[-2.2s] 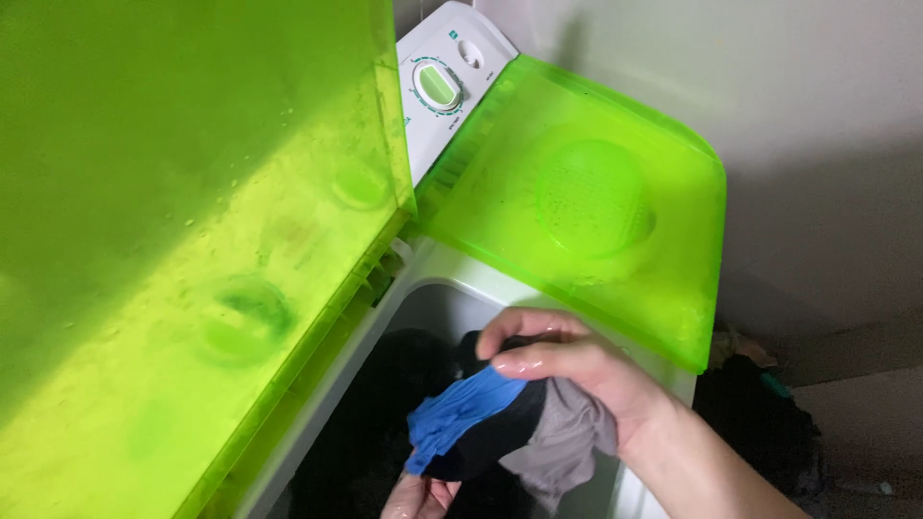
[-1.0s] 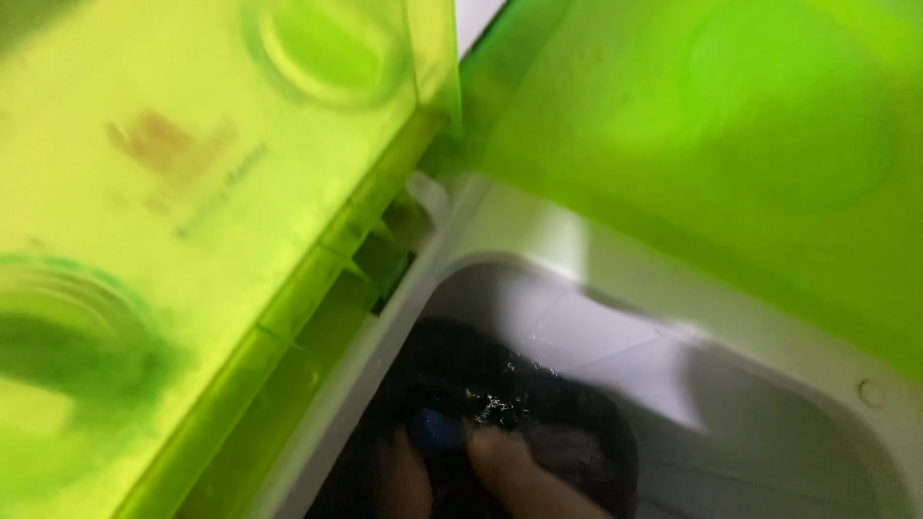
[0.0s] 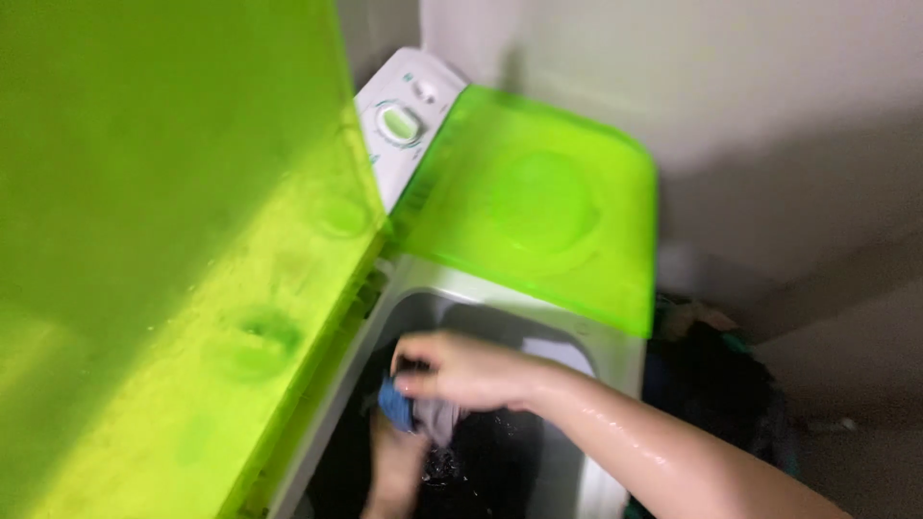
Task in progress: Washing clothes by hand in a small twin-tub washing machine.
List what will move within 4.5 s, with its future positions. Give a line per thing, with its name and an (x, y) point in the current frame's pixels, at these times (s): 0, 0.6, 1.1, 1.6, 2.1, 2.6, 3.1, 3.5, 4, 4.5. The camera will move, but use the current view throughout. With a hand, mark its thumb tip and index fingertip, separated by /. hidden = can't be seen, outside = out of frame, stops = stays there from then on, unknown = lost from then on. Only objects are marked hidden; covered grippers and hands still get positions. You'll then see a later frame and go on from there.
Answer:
blue, black and grey underwear: (415, 408) (425, 383) (394, 442) outside outside hidden hidden hidden hidden hidden
black garment: hidden hidden hidden hidden hidden hidden hidden (440, 432) (490, 446) (477, 418)
left hand: (440, 411)/(418, 381) (400, 398)/(382, 340) (427, 393)/(443, 390) (711, 518)/(687, 511) outside (435, 421)/(441, 408) (379, 443)/(382, 438) (419, 459)/(412, 420) (431, 401)/(435, 409) (510, 401)/(510, 354)
right hand: (408, 382)/(410, 373) (458, 348)/(432, 354) (401, 452)/(420, 444) outside outside (496, 408)/(482, 399) (433, 498)/(416, 462) (455, 412)/(445, 383) (531, 410)/(532, 370) (497, 467)/(501, 400)

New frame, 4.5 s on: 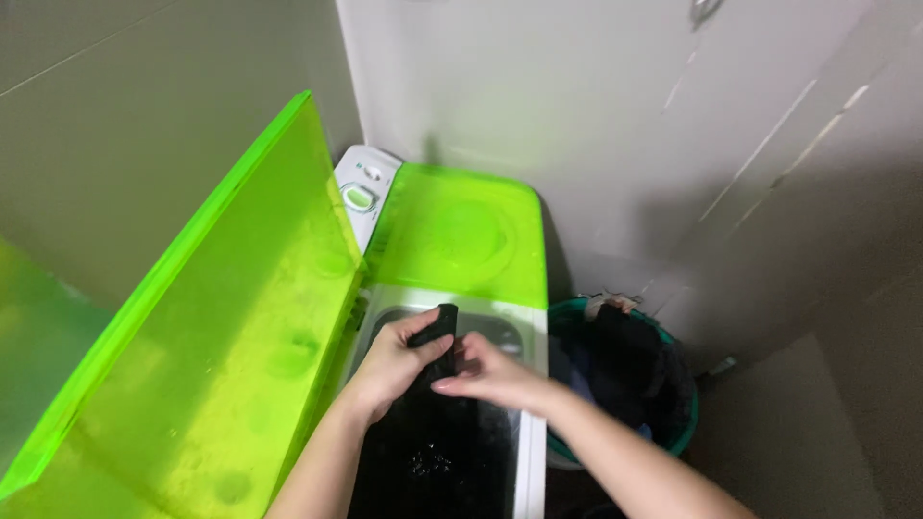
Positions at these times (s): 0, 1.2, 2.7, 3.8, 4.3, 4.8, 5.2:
black garment: (433, 360) (417, 415) (409, 454) (434, 415) (410, 479) (418, 476) (381, 420)
left hand: (447, 338)/(445, 318) (426, 310)/(375, 340) (397, 374)/(390, 369) (375, 515)/(363, 495) (408, 515)/(402, 505) unknown
right hand: (450, 388)/(448, 354) (467, 385)/(461, 364) (371, 406)/(362, 428) (498, 333)/(473, 316) (443, 445)/(413, 428) (424, 437)/(413, 436) (400, 420)/(367, 401)

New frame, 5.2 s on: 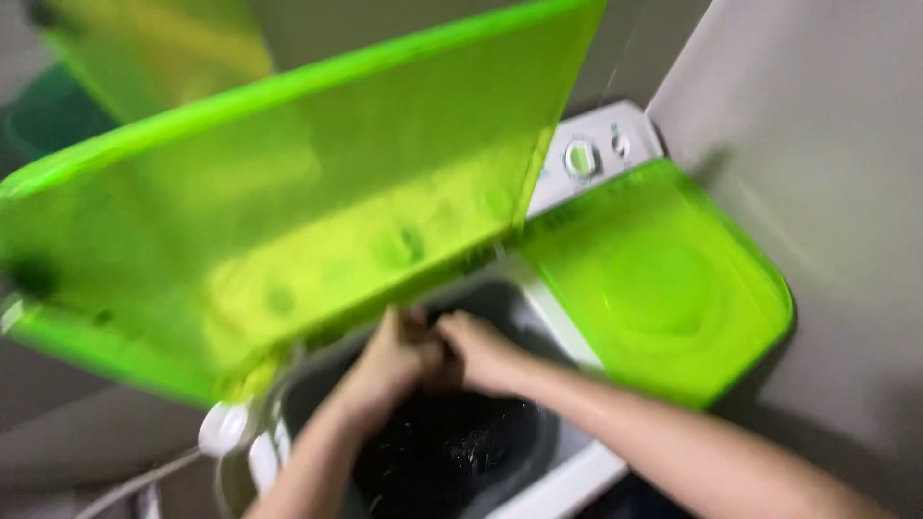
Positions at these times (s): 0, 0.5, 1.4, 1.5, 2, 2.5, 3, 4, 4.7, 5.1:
black garment: (437, 368) (484, 307) (409, 355) (415, 360) (307, 415) (97, 513) (248, 494) stops
small black garment: hidden hidden hidden hidden hidden hidden (392, 400) (455, 374) (430, 373) (463, 373)
left hand: (438, 367)/(432, 346) (486, 408)/(479, 358) (358, 332)/(379, 328) (385, 328)/(405, 330) (285, 366)/(299, 373) outside (342, 419)/(351, 407) (426, 419)/(418, 354) (401, 388)/(415, 395) (393, 392)/(391, 396)
right hand: (439, 395)/(433, 349) (507, 274)/(504, 253) (416, 311)/(425, 308) (396, 343)/(408, 333) (330, 412)/(319, 398) outside/(54, 504) (401, 402)/(394, 406) (414, 372)/(419, 381) (403, 355)/(393, 347) (459, 334)/(445, 298)

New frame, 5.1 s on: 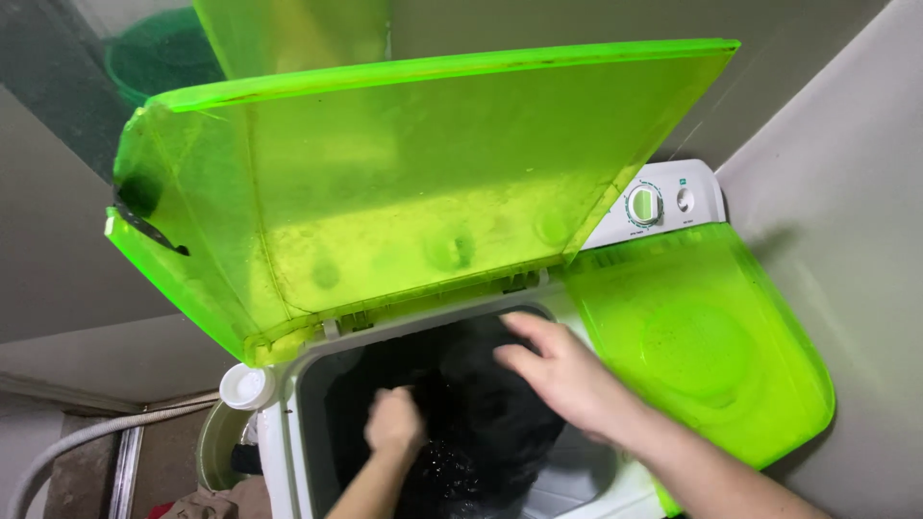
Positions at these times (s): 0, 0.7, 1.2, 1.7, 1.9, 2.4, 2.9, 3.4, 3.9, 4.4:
small black garment: (483, 396) (422, 413) (441, 414) (441, 368) (442, 376) (483, 385) (427, 357) outside outside hidden
left hand: (409, 399)/(405, 401) (397, 441)/(392, 419) (409, 408)/(396, 391) (448, 393)/(442, 340) (447, 427)/(434, 342) (513, 415)/(511, 341) (433, 337)/(449, 339) (561, 486)/(558, 489) outside (422, 383)/(438, 370)
right hand: (507, 359)/(498, 321) (464, 412)/(459, 390) (478, 385)/(487, 385) (454, 383)/(459, 375) (459, 355)/(459, 352) (500, 333)/(464, 353) (432, 344)/(441, 342) outside outside (501, 398)/(495, 385)

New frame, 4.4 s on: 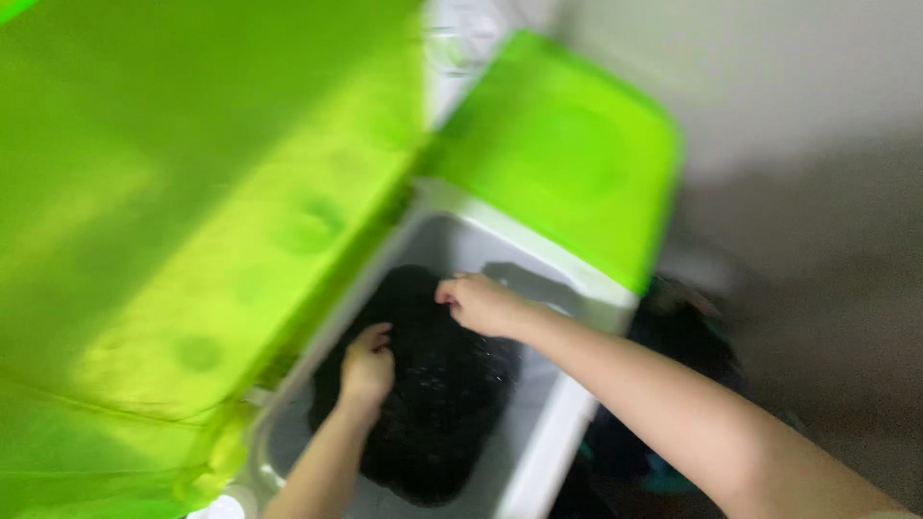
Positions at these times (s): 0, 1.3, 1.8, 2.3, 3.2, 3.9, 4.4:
small black garment: hidden (392, 297) (387, 338) (395, 360) (381, 359) (398, 318) (416, 339)
left hand: (383, 350)/(388, 329) (383, 314)/(359, 300) (339, 362)/(333, 341) (341, 389)/(331, 403) (414, 358)/(359, 354) (420, 311)/(397, 296) (415, 308)/(430, 314)
right hand: (459, 306)/(445, 300) (411, 291)/(405, 284) (451, 326)/(438, 307) (441, 329)/(428, 317) (379, 343)/(381, 336) (391, 278)/(379, 302) (415, 327)/(424, 327)

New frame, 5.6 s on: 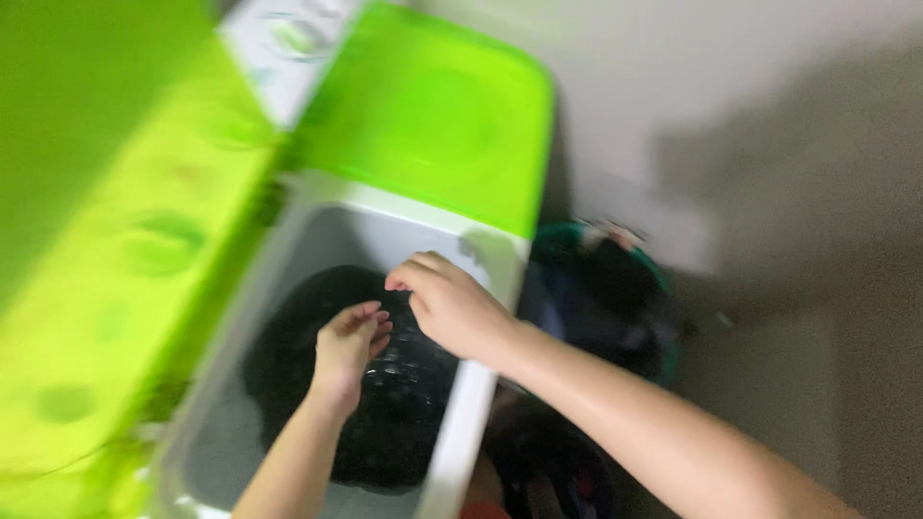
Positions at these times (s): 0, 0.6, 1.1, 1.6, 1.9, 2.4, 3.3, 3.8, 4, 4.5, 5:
black garment: hidden hidden (347, 281) (337, 93) (330, 271) (332, 311) (334, 346) (371, 355) (345, 339) (325, 294) (348, 284)
left hand: (375, 320)/(381, 309) (288, 374)/(285, 364) (339, 356)/(333, 306) (328, 285)/(343, 255) (302, 265)/(328, 264) (319, 320)/(307, 301) (288, 407)/(283, 407) (339, 352)/(321, 353) (332, 351)/(318, 348) (381, 333)/(311, 303) (343, 289)/(306, 221)
right hand: (423, 290)/(404, 281) (375, 359)/(377, 330) (349, 270)/(325, 252) outside (348, 263)/(332, 193) (344, 288)/(328, 280) (357, 285)/(374, 271) (389, 332)/(390, 327) (360, 321)/(355, 317) (270, 270)/(271, 252) (342, 230)/(347, 260)

